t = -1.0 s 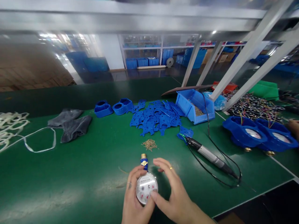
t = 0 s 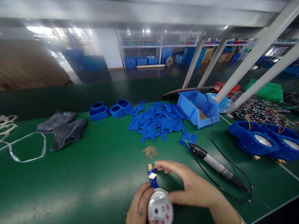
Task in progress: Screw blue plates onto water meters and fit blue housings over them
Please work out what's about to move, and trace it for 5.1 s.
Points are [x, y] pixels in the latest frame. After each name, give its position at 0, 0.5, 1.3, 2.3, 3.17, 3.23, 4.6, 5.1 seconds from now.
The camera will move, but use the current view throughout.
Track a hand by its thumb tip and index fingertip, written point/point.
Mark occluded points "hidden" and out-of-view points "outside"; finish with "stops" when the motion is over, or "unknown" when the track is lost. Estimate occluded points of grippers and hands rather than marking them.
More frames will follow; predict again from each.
flat blue plastic plate: hidden [148, 133] [151, 168] [151, 176] [152, 177] [153, 177] stops
corded electric screwdriver: [216, 166] [216, 166] [216, 166] [216, 166] [216, 166] [216, 166] [239, 156] [189, 140]
left hand: [151, 220]/[151, 190] [127, 190]/[126, 181] [149, 170]/[145, 179] [148, 169]/[146, 175] [147, 168]/[146, 174] [144, 167]/[145, 172] [127, 164]/[134, 167] [131, 162]/[138, 167]
right hand: [161, 192]/[155, 161] [152, 135]/[153, 138] [159, 167]/[159, 160] [155, 171]/[155, 168] [161, 169]/[161, 161] [168, 168]/[166, 159] [253, 166]/[226, 122] [183, 140]/[180, 136]

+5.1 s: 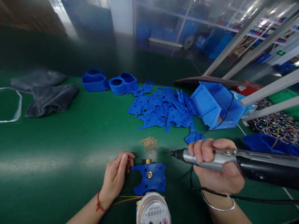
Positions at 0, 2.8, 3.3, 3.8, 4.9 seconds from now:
water meter with white dial: [154, 213] [154, 213] [154, 213] [152, 206] [149, 197]
corded electric screwdriver: [236, 162] hidden hidden outside hidden
small brass screw: hidden [158, 186] [158, 183] [152, 184] hidden
left hand: [127, 155]/[134, 160] [154, 189]/[159, 182] [153, 186]/[158, 178] outside outside

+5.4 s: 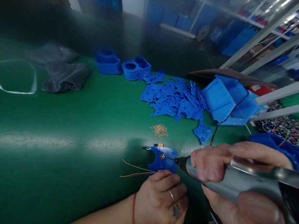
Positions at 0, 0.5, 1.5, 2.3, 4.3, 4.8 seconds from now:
water meter with white dial: [162, 174] [163, 174] [163, 174] [163, 174] [167, 194] [167, 194]
corded electric screwdriver: [245, 184] [253, 187] [267, 198] [260, 149] hidden hidden
left hand: [188, 203]/[185, 202] [189, 203]/[187, 202] [188, 201]/[185, 203] [192, 201]/[183, 199] [163, 155]/[165, 144] [166, 160]/[169, 156]

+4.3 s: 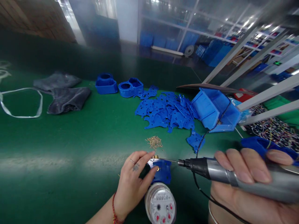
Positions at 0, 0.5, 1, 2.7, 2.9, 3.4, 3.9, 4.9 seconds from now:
water meter with white dial: [161, 205] [161, 205] [160, 194] [156, 186] [156, 187] [158, 186] [156, 186] [160, 190]
corded electric screwdriver: hidden hidden [253, 196] [216, 184] [215, 185] [214, 183] [208, 181] [233, 162]
small brass screw: hidden [159, 169] [152, 177] [134, 177] [132, 178] [137, 176] [137, 177] hidden
left hand: [154, 166]/[155, 155] [155, 170]/[159, 166] outside/[180, 215] [177, 215]/[176, 217] [177, 214]/[177, 217] [179, 215]/[177, 216] [177, 214]/[179, 213] outside/[187, 215]

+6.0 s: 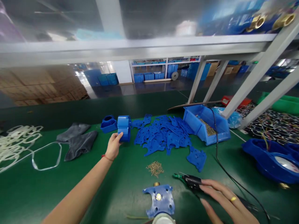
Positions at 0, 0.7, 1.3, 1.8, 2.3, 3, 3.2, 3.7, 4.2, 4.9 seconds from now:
blue meter housing: [124, 128] [84, 209] [115, 207] [123, 206] [125, 213] [130, 209] [153, 210] [158, 222] [156, 220] outside
left hand: [121, 130]/[123, 131] outside/[87, 213] [95, 217]/[118, 205] [108, 219]/[127, 207] outside/[129, 213] [135, 222]/[126, 199] outside/[134, 220] outside/[132, 199] [148, 197]/[145, 202] [147, 196]/[147, 201]
right hand: [207, 201]/[202, 187] outside [140, 216]/[134, 215] [141, 208]/[140, 216] [139, 210]/[140, 216] [157, 197]/[148, 179] [168, 200]/[150, 183] [177, 181]/[151, 187] [173, 173]/[146, 193] [167, 197]/[170, 172]

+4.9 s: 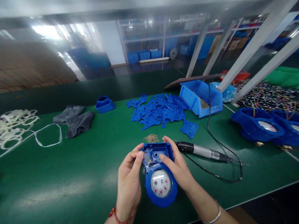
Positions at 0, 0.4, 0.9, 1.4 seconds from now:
left hand: [143, 152]/[143, 158] [134, 151]/[137, 157] [142, 154]/[143, 149] [144, 157]/[147, 151]
right hand: [161, 154]/[164, 138] [162, 148]/[160, 139] [165, 146]/[160, 142] [168, 150]/[164, 147]

